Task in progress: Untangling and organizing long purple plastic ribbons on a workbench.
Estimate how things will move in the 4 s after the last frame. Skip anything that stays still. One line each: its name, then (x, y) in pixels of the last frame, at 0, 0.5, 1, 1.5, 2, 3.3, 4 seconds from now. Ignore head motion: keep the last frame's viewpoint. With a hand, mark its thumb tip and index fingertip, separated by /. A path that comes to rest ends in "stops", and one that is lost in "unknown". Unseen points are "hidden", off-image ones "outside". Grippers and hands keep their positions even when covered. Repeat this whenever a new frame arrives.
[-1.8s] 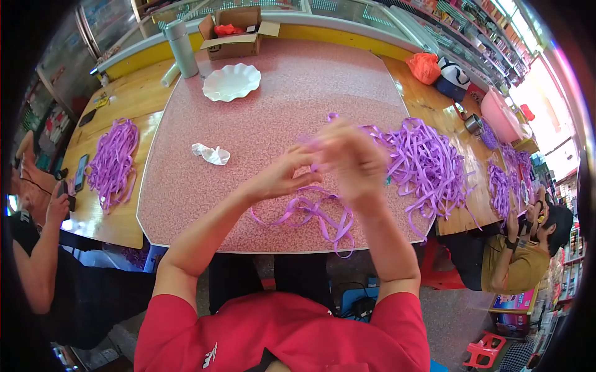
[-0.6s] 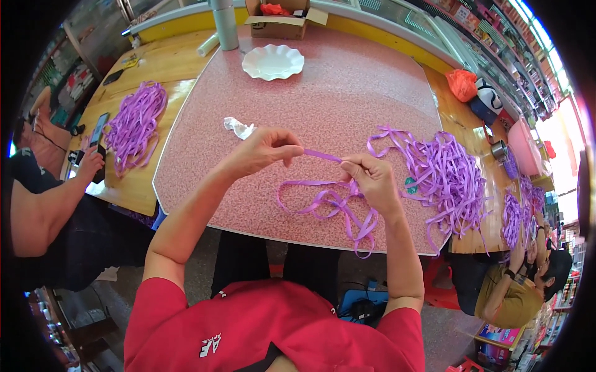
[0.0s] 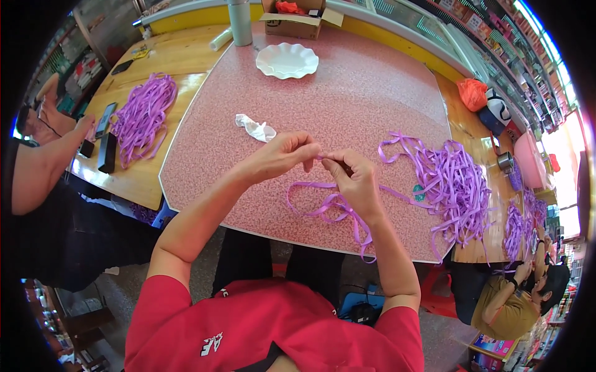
purple ribbon: (322, 156) (331, 159) (335, 167) (338, 155) (342, 150) (342, 161) (343, 157)
left hand: (321, 153)/(318, 160) (332, 152)/(328, 167) (328, 170)/(326, 170) (330, 157)/(328, 153) (333, 157)/(333, 152) (335, 169)/(337, 166) (336, 160)/(334, 156)
right hand: (325, 166)/(324, 158) (336, 162)/(335, 158) (344, 165)/(342, 158) (344, 156)/(340, 160) (346, 156)/(343, 159) (345, 159)/(345, 171) (347, 157)/(344, 157)

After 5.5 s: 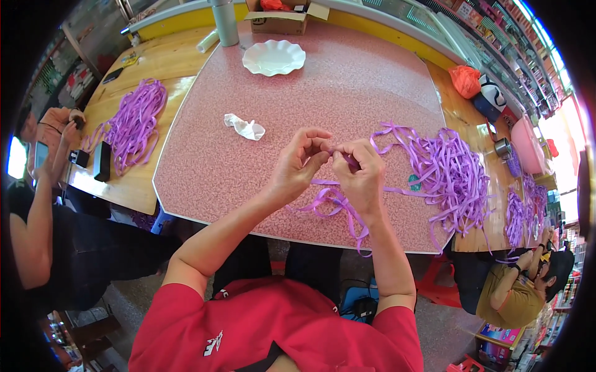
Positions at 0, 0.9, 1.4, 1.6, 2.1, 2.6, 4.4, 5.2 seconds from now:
purple ribbon: (335, 153) (334, 148) (336, 152) (336, 154) (337, 159) (313, 181) (297, 178) (302, 166)
left hand: (328, 156)/(327, 134) (325, 153)/(327, 146) (328, 156)/(325, 148) (329, 157)/(326, 150) (333, 163)/(332, 150) (305, 186)/(299, 182) (242, 161)/(239, 170) (168, 137)/(165, 146)
right hand: (340, 153)/(341, 149) (337, 151)/(335, 146) (342, 158)/(340, 148) (339, 158)/(337, 152) (345, 162)/(343, 161) (324, 176)/(324, 178) (350, 196)/(349, 190) (417, 193)/(415, 192)

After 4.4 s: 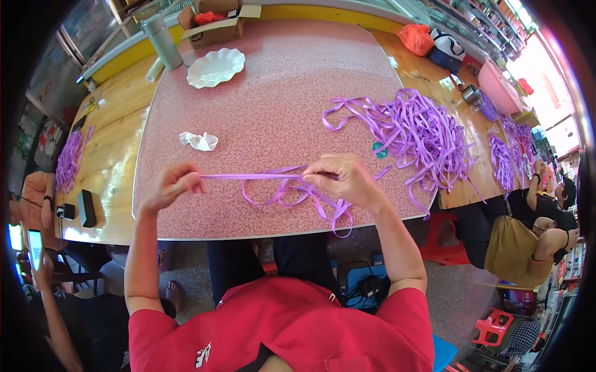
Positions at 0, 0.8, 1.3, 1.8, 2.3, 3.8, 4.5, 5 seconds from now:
purple ribbon: (253, 176) (260, 164) (252, 172) (298, 156) (284, 186) (279, 169) (283, 164) (284, 174)
left hand: (200, 174)/(201, 183) (138, 170)/(138, 179) (316, 218)/(333, 195) (241, 144)/(267, 133) (189, 151)/(207, 142) (281, 172)/(287, 163) (285, 168)/(290, 163) (286, 171)/(288, 175)
right hand: (309, 180)/(307, 174) (386, 160)/(384, 159) (355, 175)/(354, 162) (418, 173)/(420, 158) (447, 163)/(447, 151) (299, 168)/(293, 156) (300, 165)/(300, 155) (303, 175)/(299, 170)

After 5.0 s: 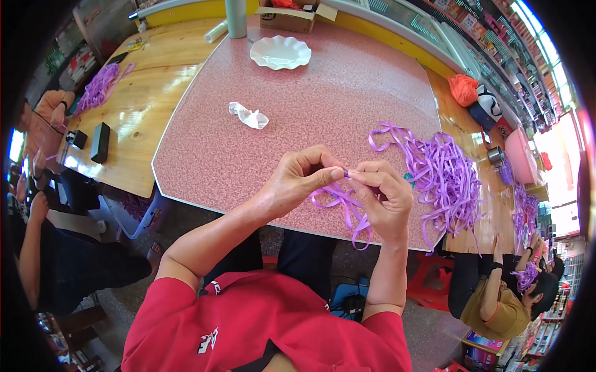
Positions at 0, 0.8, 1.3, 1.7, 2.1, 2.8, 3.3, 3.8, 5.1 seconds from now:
purple ribbon: (346, 174) (347, 164) (348, 171) (346, 184) (347, 178) (330, 179) (332, 185) stops
purple ribbon: (378, 138) (378, 138) (378, 138) (378, 138) (378, 138) (382, 137) (354, 141) (360, 135) (327, 152)
left hand: (341, 172)/(339, 176) (336, 165)/(340, 160) (341, 176)/(342, 161) (342, 193)/(341, 181) (341, 187)/(341, 180) (310, 158)/(311, 148) (337, 153)/(342, 149) (301, 136)/(301, 141) (322, 146)/(320, 156)
right hand: (353, 180)/(354, 175) (349, 171)/(350, 156) (351, 178)/(351, 168) (349, 193)/(349, 184) (345, 187)/(346, 179) (364, 144)/(370, 141) (376, 124)/(374, 118) (427, 138)/(427, 135) (329, 156)/(329, 149)

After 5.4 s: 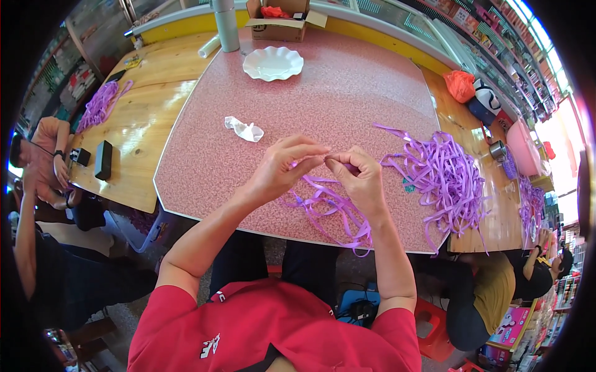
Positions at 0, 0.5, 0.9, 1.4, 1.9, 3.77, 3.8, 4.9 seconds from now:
left hand: (319, 161)/(323, 152) (318, 163)/(316, 160) (305, 154)/(311, 158) (323, 167)/(323, 161) (320, 161)/(321, 157) (322, 155)/(322, 150) (322, 155)/(322, 149) (324, 163)/(322, 154)

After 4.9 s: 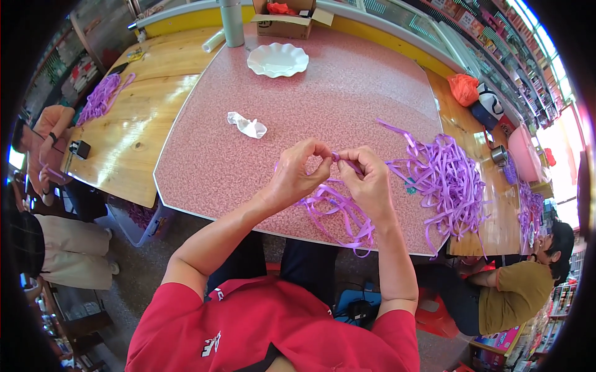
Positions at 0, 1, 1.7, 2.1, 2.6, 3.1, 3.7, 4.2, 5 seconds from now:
purple ribbon: (335, 156) (337, 159) (336, 163) (339, 166) (339, 169) (339, 169) (332, 180) (314, 173) (383, 161)
left hand: (328, 162)/(326, 153) (334, 159)/(332, 160) (332, 162)/(331, 163) (333, 162)/(333, 166) (335, 167)/(334, 169) (334, 169)/(333, 170) (324, 182)/(319, 177) (301, 169)/(300, 174) (369, 178)/(380, 175)
right hand: (342, 162)/(339, 157) (346, 166)/(344, 157) (342, 171)/(343, 166) (346, 169)/(346, 162) (345, 171)/(342, 163) (345, 172)/(345, 167) (339, 177)/(341, 176) (332, 177)/(332, 178) (428, 147)/(420, 138)

